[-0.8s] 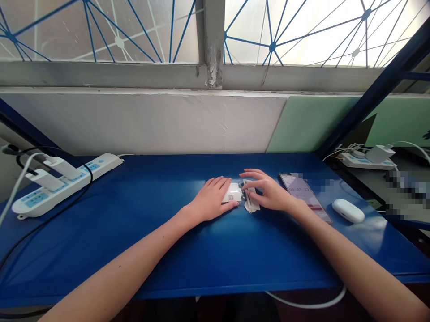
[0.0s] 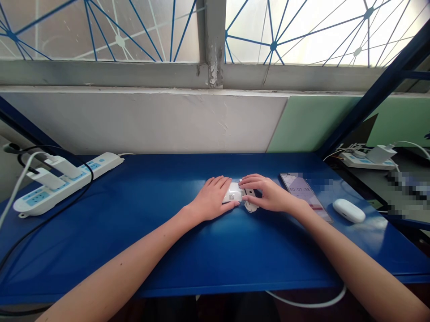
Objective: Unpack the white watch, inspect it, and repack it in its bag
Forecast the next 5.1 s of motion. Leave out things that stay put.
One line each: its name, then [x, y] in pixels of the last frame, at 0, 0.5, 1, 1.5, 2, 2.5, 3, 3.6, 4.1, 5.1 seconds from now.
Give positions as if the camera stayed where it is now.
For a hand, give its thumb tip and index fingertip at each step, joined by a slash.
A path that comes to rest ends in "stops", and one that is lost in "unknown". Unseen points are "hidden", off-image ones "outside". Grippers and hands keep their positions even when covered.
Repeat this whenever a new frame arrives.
right hand: [244, 200]/[237, 190] [249, 192]/[247, 199] [244, 193]/[239, 197] [250, 205]/[236, 196] [251, 209]/[234, 190] [249, 211]/[237, 191] [239, 213]/[235, 195] [236, 217]/[235, 196] [242, 200]/[237, 185] [255, 181]/[243, 178]

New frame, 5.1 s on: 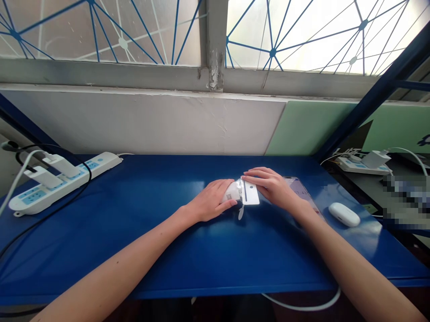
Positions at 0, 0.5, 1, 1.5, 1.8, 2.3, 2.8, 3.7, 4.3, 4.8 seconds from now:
clear plastic bag with header card: [238, 192] [245, 182] [245, 193] [240, 200] [237, 198] stops
white wristwatch: [233, 191] [245, 186] [246, 194] [240, 198] [237, 195] [235, 193] stops
left hand: [237, 201]/[237, 182] [217, 175]/[220, 165] [234, 205]/[243, 191] [242, 223]/[245, 191] [241, 219]/[240, 186] [237, 212]/[231, 182] [227, 190]/[231, 183] [216, 183]/[222, 182] [233, 208]/[229, 179] [233, 219]/[229, 180]
right hand: [253, 184]/[241, 181] [259, 171]/[255, 173] [260, 168]/[255, 169] [247, 179]/[242, 179] [245, 197]/[240, 183] [248, 216]/[241, 179] [248, 216]/[240, 180] [248, 216]/[240, 180] [248, 216]/[243, 178] [246, 215]/[246, 179]

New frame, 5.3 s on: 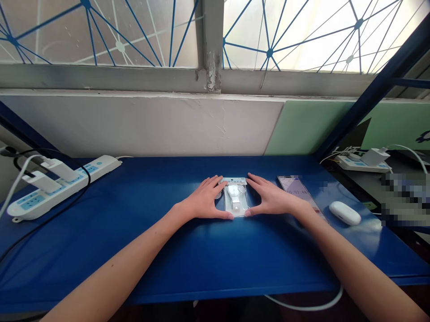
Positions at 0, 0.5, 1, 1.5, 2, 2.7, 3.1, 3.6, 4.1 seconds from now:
clear plastic bag with header card: [236, 197] [235, 197] [235, 196] [234, 194] [234, 193] [234, 190] [233, 188] [236, 191] [235, 193]
right hand: [248, 215]/[246, 179] [248, 216]/[243, 179] [247, 216]/[246, 180] [247, 214]/[245, 176] [247, 214]/[243, 178] [247, 202]/[247, 185] [246, 194]/[250, 196] [249, 206]/[244, 179] [251, 212]/[247, 178]

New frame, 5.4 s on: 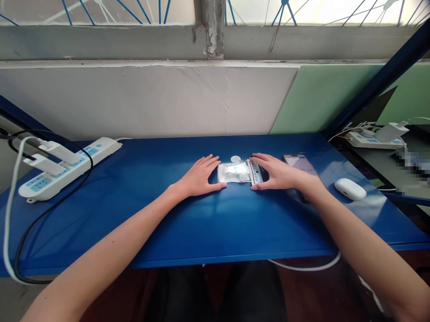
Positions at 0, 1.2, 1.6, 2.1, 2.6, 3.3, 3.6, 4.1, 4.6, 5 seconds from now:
left hand: [227, 186]/[223, 161] [224, 183]/[224, 162] [220, 172]/[225, 162] [218, 167]/[223, 165] [226, 184]/[227, 165] stops
right hand: [255, 189]/[248, 158] [251, 187]/[247, 157] [252, 176]/[242, 167] [253, 161]/[249, 160] [243, 183]/[237, 165] [243, 183]/[241, 162] [241, 175]/[238, 169] [246, 173]/[238, 166] stops

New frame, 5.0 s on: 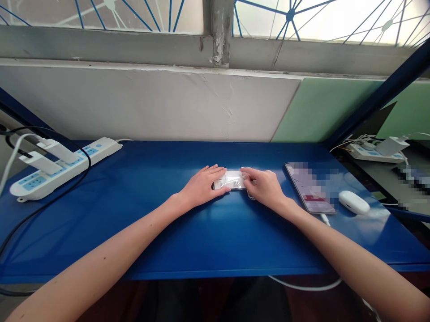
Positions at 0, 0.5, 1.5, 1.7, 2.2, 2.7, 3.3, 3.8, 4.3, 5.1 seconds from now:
white wristwatch: [232, 179] [233, 179] [231, 179] [231, 178] [230, 180] [230, 178] [230, 179] [232, 181] [233, 180] [247, 180]
right hand: [248, 178]/[240, 173] [251, 176]/[243, 168] [247, 184]/[240, 177] [244, 185]/[239, 177] [243, 187]/[239, 179] [242, 185]/[237, 178] [241, 187]/[238, 180] [241, 188]/[238, 181] [241, 188]/[238, 183] [256, 186]/[251, 182]

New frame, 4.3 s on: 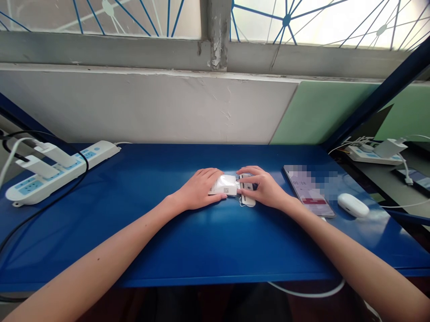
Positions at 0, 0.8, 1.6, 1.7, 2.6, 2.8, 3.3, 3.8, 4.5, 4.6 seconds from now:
white wristwatch: [231, 183] [246, 184] [249, 186] [251, 185] [263, 168] [271, 162] [275, 148] [235, 157] [246, 148] [243, 151]
left hand: [227, 196]/[227, 176] [227, 196]/[226, 177] [226, 195]/[226, 177] [226, 195]/[226, 176] [226, 196]/[226, 176] [226, 196]/[226, 176] [233, 198]/[229, 175] [233, 199]/[231, 176] [251, 180]/[260, 184] [249, 179]/[259, 185]
right hand: [239, 191]/[236, 186] [254, 190]/[249, 186] [245, 194]/[239, 183] [246, 192]/[241, 183] [261, 173]/[258, 166] [270, 163]/[268, 160] [275, 142]/[268, 155] [235, 156]/[230, 160] [249, 146]/[236, 142] [247, 148]/[234, 143]

